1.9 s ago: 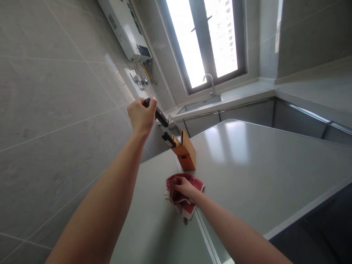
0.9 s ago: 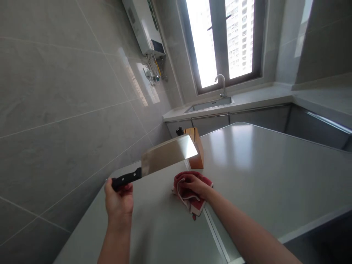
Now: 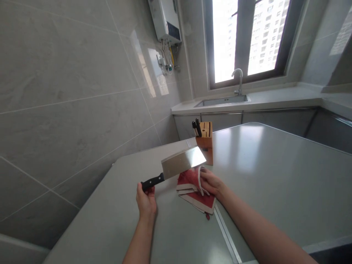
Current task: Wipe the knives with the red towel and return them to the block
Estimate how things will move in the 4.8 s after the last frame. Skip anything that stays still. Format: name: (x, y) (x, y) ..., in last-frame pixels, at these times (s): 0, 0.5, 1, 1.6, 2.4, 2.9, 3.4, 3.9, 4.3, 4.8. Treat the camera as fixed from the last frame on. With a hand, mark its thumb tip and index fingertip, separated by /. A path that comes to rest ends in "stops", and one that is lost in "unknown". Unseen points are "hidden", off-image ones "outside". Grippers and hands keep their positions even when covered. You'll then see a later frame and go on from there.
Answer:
steel cleaver with black handle: (177, 164) (186, 163) (188, 162) (191, 165) (191, 163) (192, 162) (191, 164) (194, 167) stops
red towel with white trim: (195, 190) (196, 190) (197, 189) (199, 188) (199, 191) (199, 188) (202, 184) (208, 178) (211, 176) (212, 176)
left hand: (141, 182)/(145, 184) (151, 180)/(154, 183) (158, 181)/(160, 185) (176, 190)/(175, 190) stops

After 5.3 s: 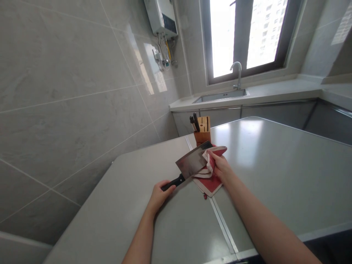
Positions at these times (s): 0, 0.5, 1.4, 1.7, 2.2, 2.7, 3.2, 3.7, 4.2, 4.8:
red towel with white trim: (209, 171) (209, 170) (210, 171) (210, 170) (209, 171) (208, 171) (204, 175) (199, 179) (198, 180) (193, 183)
right hand: (208, 150)/(211, 148) (215, 146)/(212, 148) (212, 147)/(211, 148) (212, 146)/(211, 148) (210, 149)/(209, 150) (212, 147)/(209, 149) (203, 152)/(201, 153) (191, 165)/(192, 163) (188, 171)/(189, 167) (185, 184)/(183, 177)

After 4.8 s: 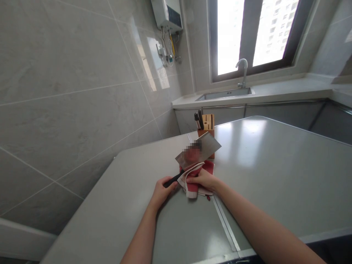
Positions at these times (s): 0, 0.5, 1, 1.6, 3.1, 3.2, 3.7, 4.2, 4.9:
right hand: (188, 182)/(185, 174) (187, 171)/(185, 166) (187, 170)/(186, 166) (187, 173)/(186, 168) (194, 185)/(191, 181) (194, 184)/(191, 180) (188, 172)/(186, 167) (187, 171)/(187, 166) (188, 173)/(188, 169)

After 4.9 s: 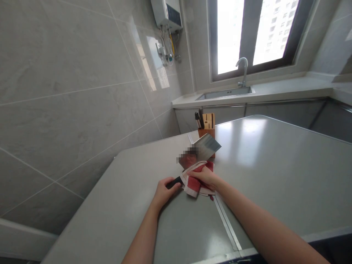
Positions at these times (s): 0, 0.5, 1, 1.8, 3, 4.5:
steel cleaver with black handle: (194, 156) (193, 156) (193, 156) (194, 154) (184, 147) (187, 147)
left hand: (180, 184)/(178, 187) (179, 183)/(178, 186) (179, 183)/(178, 186) (178, 182)/(179, 184) (183, 186)/(186, 185) (184, 189)/(186, 189)
right hand: (188, 173)/(188, 169) (189, 175)/(189, 171) (189, 177)/(189, 172) (184, 182)/(181, 175) (185, 176)/(184, 172) (183, 178)/(185, 177)

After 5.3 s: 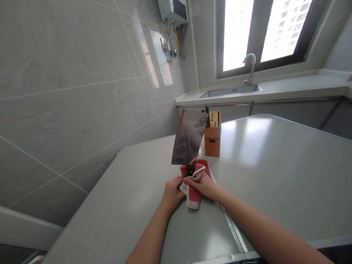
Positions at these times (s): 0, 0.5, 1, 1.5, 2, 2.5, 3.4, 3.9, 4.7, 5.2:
steel cleaver with black handle: (189, 145) (190, 143) (189, 143) (188, 142) (187, 143) (188, 142) (171, 141) (177, 143) (185, 143) (186, 140)
left hand: (188, 186)/(187, 188) (187, 184)/(190, 183) (188, 183)/(193, 178) (187, 183)/(189, 185) (189, 186)/(188, 188) (190, 185)/(190, 183) (185, 179)/(186, 176) (187, 184)/(189, 177) (186, 182)/(188, 174) (182, 179)/(183, 177)
right hand: (186, 178)/(183, 170) (189, 172)/(188, 169) (191, 169)/(189, 166) (185, 183)/(187, 179) (185, 184)/(189, 180) (190, 181)/(187, 174) (193, 165)/(184, 168) (188, 180)/(183, 168) (191, 175)/(189, 176) (193, 165)/(191, 167)

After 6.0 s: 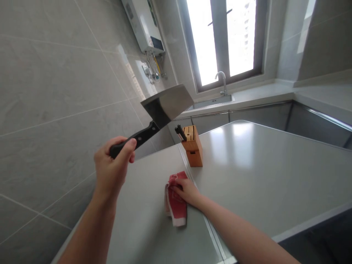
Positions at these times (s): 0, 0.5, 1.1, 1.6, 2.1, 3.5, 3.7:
steel cleaver with black handle: (161, 112) (182, 112) (183, 117) (184, 116) (185, 120) (190, 128) (190, 129)
left hand: (134, 141)/(133, 147) (163, 110)/(156, 117) (164, 111)/(156, 120) (165, 111)/(158, 119) (167, 111)/(158, 119) (186, 116)/(179, 119) (188, 121)/(181, 123)

